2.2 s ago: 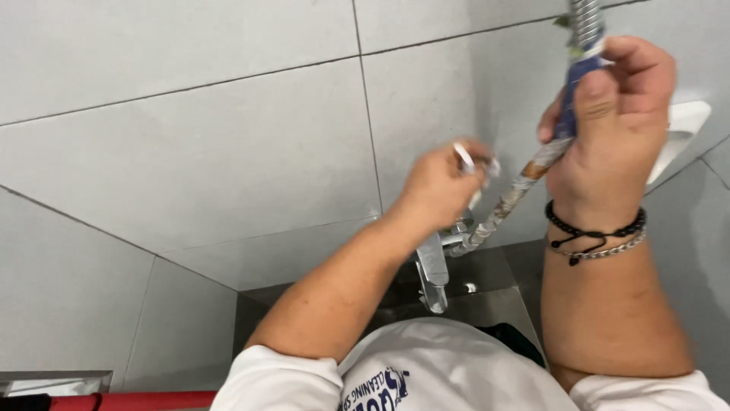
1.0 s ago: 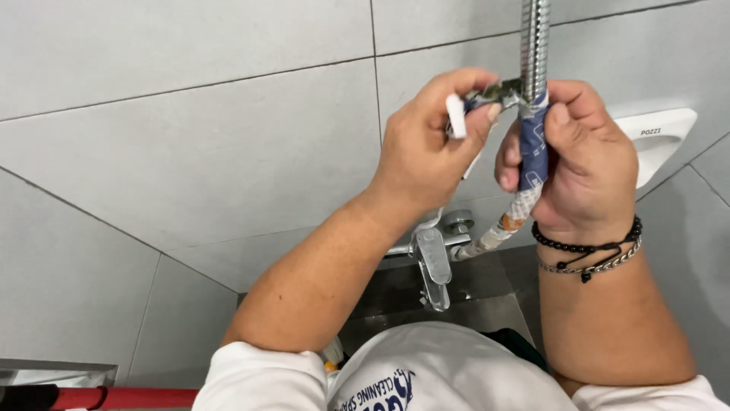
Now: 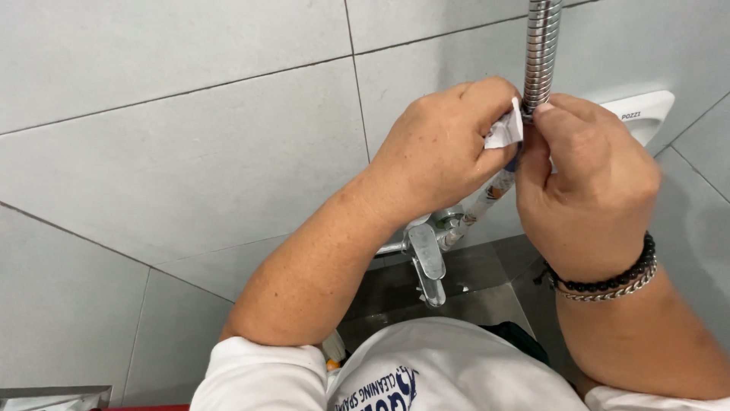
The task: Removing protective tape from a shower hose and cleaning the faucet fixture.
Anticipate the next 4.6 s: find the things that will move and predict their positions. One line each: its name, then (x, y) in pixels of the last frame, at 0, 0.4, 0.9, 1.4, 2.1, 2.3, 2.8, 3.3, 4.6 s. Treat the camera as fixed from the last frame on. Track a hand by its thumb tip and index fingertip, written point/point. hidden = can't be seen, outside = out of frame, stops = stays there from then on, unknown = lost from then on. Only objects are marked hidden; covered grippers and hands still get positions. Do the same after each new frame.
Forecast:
chrome shower hose: (535, 108) (545, 111) (530, 133) (544, 114) (468, 113) (486, 125) (494, 135) (481, 121) (476, 129)
bunch of torn white and dark tape scraps: (505, 128) (516, 108) (472, 79) (495, 158) (421, 118) (439, 147) (437, 160) (445, 182) (461, 203)
blue and white printed wrapping: (509, 169) (504, 168) (509, 169) (533, 146) (456, 148) (473, 168) (477, 179) (476, 159) (478, 175)
left hand: (513, 137)/(508, 107) (522, 126)/(511, 114) (495, 77)/(504, 71) (527, 162)/(521, 148) (438, 106)/(470, 137) (468, 141)/(492, 151) (462, 155)/(485, 158) (477, 170)/(472, 140) (457, 185)/(460, 161)
right hand: (541, 126)/(546, 115) (546, 127)/(550, 129) (536, 136)/(549, 129) (552, 129)/(558, 125) (545, 195)/(539, 195) (540, 151)/(546, 148) (519, 130)/(510, 109) (476, 123)/(507, 132) (486, 191)/(475, 182)

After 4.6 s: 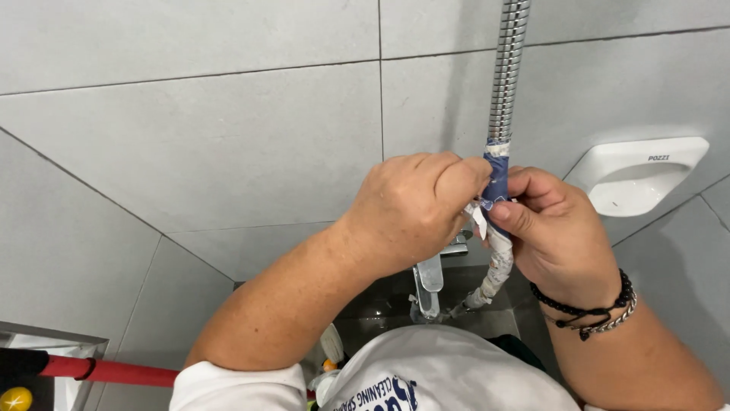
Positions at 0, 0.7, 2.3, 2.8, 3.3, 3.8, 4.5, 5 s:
chrome shower hose: (498, 143) (492, 159) (500, 170) (425, 284) (355, 390) (412, 302) (506, 136) (515, 159)
bunch of torn white and dark tape scraps: (476, 215) (399, 92) (414, 187) (241, 407) outside hidden hidden hidden
blue and white printed wrapping: (495, 188) (494, 198) (491, 203) hidden hidden hidden (503, 144) (506, 199)
left hand: (473, 196)/(479, 173) (435, 100)/(427, 88) (406, 190)/(406, 164) (209, 394)/(246, 399) outside outside (536, 175)/(522, 116) (512, 154)/(517, 147)
right hand: (502, 205)/(491, 195) (504, 222)/(491, 215) (499, 212)/(488, 199) unknown

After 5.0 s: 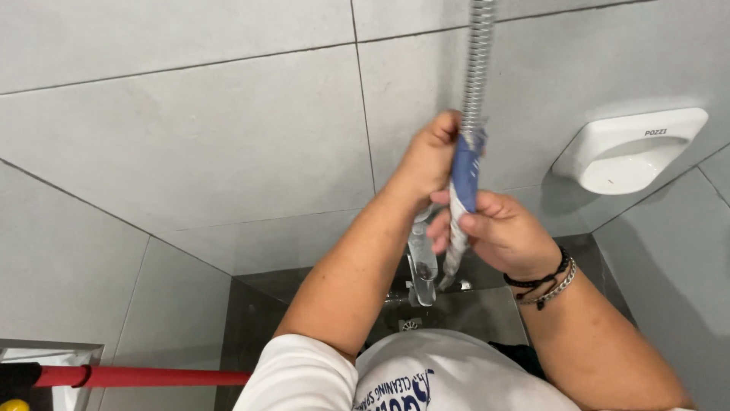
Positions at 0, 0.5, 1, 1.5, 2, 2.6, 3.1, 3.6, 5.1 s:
chrome shower hose: (470, 135) (497, 149) (490, 167) (536, 181) (514, 183) (478, 188) (484, 161) (413, 179) (413, 171)
blue and white printed wrapping: (465, 174) (536, 165) (467, 154) (519, 210) (495, 248) (501, 255) (481, 231) (507, 277) (482, 249)
left hand: (471, 131)/(476, 124) (481, 159)/(485, 130) (479, 154)/(492, 159) (514, 179)/(535, 142) (540, 101)/(522, 85) (482, 25)/(507, 50) (498, 165)/(485, 133) (353, 88)/(365, 76) (455, 200)/(455, 206)
right hand: (468, 216)/(437, 198) (506, 196)/(499, 166) (486, 203)/(511, 163) (513, 220)/(518, 222) (486, 281)/(480, 274) (509, 266)/(504, 236) (484, 218)/(477, 218) (521, 255)/(521, 251) (459, 248)/(478, 240)

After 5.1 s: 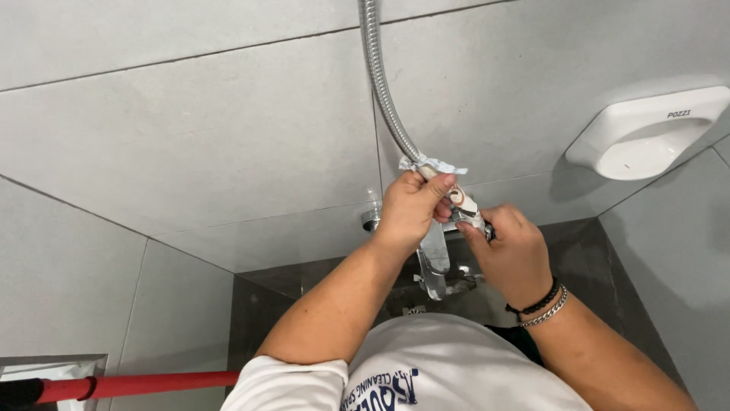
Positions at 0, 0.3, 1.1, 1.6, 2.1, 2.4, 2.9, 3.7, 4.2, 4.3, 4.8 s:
chrome shower hose: (411, 151) (410, 149) (465, 155) (445, 161) (440, 154) (434, 156) (424, 161) (443, 157) (462, 171) (468, 170) (469, 161)
blue and white printed wrapping: (485, 228) (475, 243) (490, 251) (494, 242) (482, 235) (470, 232) (489, 280) (477, 263) (472, 221) (479, 218) (494, 250)
left hand: (455, 179)/(454, 186) (433, 178)/(455, 170) (469, 199)/(459, 171) (451, 190)/(450, 183) (426, 191)/(414, 181) (460, 205)/(442, 205) (440, 205)/(438, 212) (436, 197)/(438, 175) (465, 215)/(447, 214) (467, 215)/(454, 215) (444, 187)/(441, 194)
right hand: (461, 228)/(480, 219) (454, 242)/(471, 236) (480, 253)/(484, 230) (488, 239)/(498, 224) (458, 231)/(475, 225) (460, 228)/(478, 224) (475, 230)/(464, 220) (471, 223)/(455, 216) (449, 229)/(471, 202) (456, 223)/(472, 207) (485, 207)/(461, 204)

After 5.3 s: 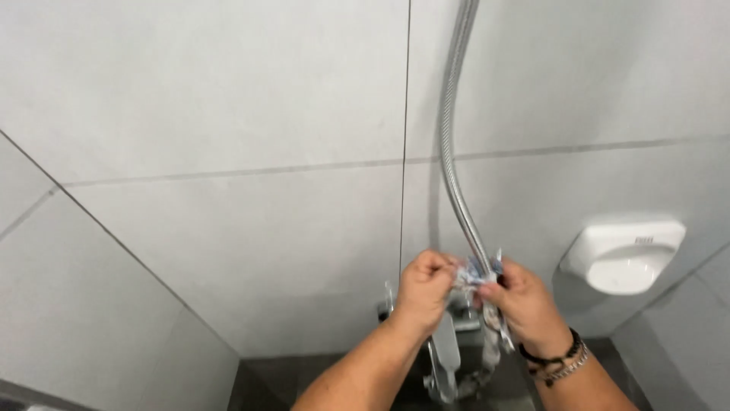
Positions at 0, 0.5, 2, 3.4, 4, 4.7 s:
chrome shower hose: (473, 240) (489, 240) (522, 294) (510, 329) (543, 345) (550, 336)
blue and white printed wrapping: (494, 308) (482, 308) (552, 359) (534, 347) outside (560, 356)
left hand: (453, 269)/(449, 274) (444, 259)/(445, 238) (492, 297)/(518, 314) (502, 337)/(521, 348) (522, 380)/(527, 370) (529, 380)/(522, 372)
right hand: (482, 285)/(471, 276) (465, 277)/(463, 265) (504, 312)/(521, 290) (523, 346)/(530, 338) (564, 397)/(543, 355) (554, 362)/(564, 360)

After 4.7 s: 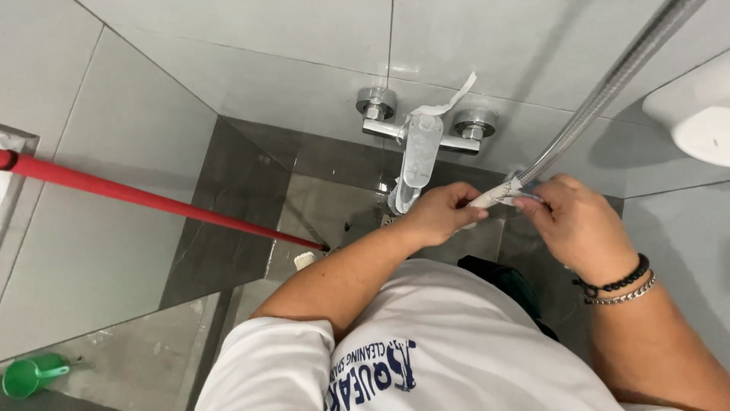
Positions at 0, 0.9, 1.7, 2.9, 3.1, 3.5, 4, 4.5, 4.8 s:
chrome shower hose: (529, 175) (512, 183) (526, 199) (514, 190) (511, 188) (509, 211) (508, 226) (512, 238) (591, 245)
blue and white printed wrapping: (527, 198) (506, 279) (513, 249) (465, 285) (476, 294) (482, 335) (481, 277) (481, 316) (496, 301)
small crumpled blue-white tape scrap: hidden hidden hidden (485, 193) (488, 197) (472, 203) (486, 233) (482, 220) (462, 146)
left hand: (486, 215)/(482, 207) (488, 208)/(495, 222) (481, 230)/(482, 238) (510, 211)/(497, 202) (505, 218)/(497, 216) (488, 231)/(494, 230) (494, 249)/(499, 231) (485, 240)/(486, 231) (472, 174)/(479, 170)
right hand: (516, 204)/(530, 202) (531, 244)/(541, 211) (518, 223)/(527, 221) (485, 238)/(510, 221) (488, 237)/(500, 228) (532, 264)/(484, 254) (485, 251)/(499, 246) (482, 258)/(499, 253) (537, 272)/(549, 241)

